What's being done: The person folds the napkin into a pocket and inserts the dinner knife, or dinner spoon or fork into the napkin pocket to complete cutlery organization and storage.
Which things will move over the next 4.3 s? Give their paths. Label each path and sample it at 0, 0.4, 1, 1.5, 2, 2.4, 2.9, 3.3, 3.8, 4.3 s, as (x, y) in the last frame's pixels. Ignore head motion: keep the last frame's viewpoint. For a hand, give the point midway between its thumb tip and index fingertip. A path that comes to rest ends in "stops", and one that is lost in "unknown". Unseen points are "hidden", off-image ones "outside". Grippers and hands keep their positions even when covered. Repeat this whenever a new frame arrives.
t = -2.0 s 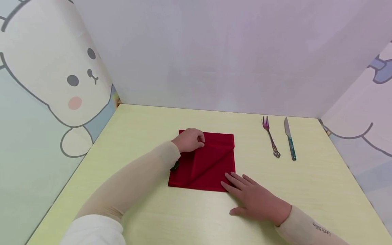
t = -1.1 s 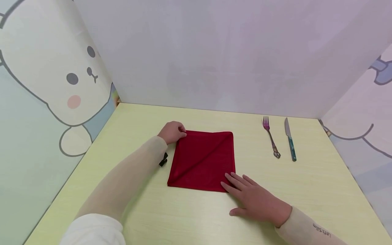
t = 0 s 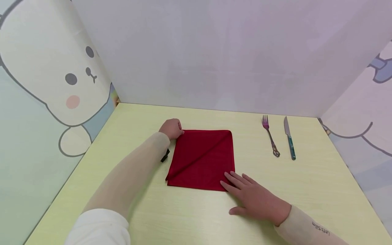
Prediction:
left hand: (180, 132) (180, 137) (176, 171) (177, 173) (174, 179) (178, 182) (180, 192) stops

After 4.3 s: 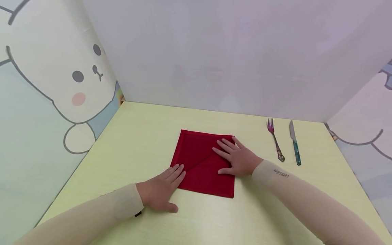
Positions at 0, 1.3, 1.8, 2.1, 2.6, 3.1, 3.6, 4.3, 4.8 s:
right hand: (216, 162) (225, 156) unknown

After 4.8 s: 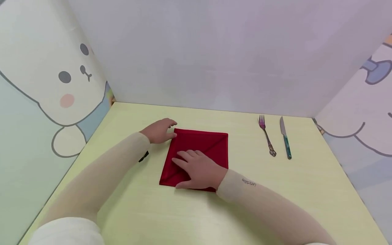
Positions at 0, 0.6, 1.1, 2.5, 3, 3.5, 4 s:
red cloth napkin: (198, 159) (198, 159) (198, 158) (200, 160) (204, 157) (205, 154) hidden
right hand: (174, 175) (162, 187) (162, 186) (163, 184) (178, 177) (181, 172) unknown

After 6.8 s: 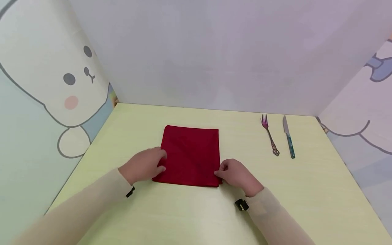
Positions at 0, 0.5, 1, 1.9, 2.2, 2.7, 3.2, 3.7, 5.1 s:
red cloth napkin: (190, 155) (192, 155) (191, 155) (191, 156) (192, 156) (193, 156) (194, 156) (201, 154) (211, 154)
left hand: (164, 169) (161, 185) (194, 181) unknown
right hand: (219, 178) (224, 175) (213, 143) unknown

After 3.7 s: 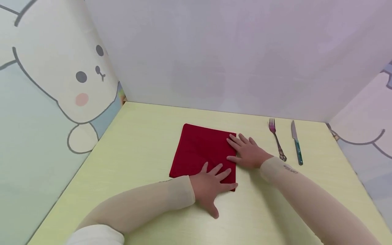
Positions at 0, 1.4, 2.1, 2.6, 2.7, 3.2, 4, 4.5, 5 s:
red cloth napkin: (206, 156) (216, 156) (216, 156) (215, 158) (216, 158) (215, 157) (215, 157) (212, 159) (213, 162)
left hand: (230, 205) (242, 201) (203, 144) (202, 146) unknown
right hand: (230, 150) (238, 151) unknown

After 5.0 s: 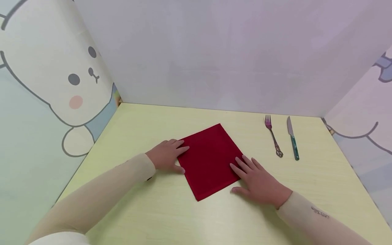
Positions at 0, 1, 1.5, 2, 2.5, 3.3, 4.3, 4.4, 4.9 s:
left hand: (186, 161) (187, 168) (190, 173) (190, 175) (190, 172) (190, 172) (189, 143) (189, 143) unknown
right hand: (233, 179) (226, 154) (224, 153) (223, 153) unknown

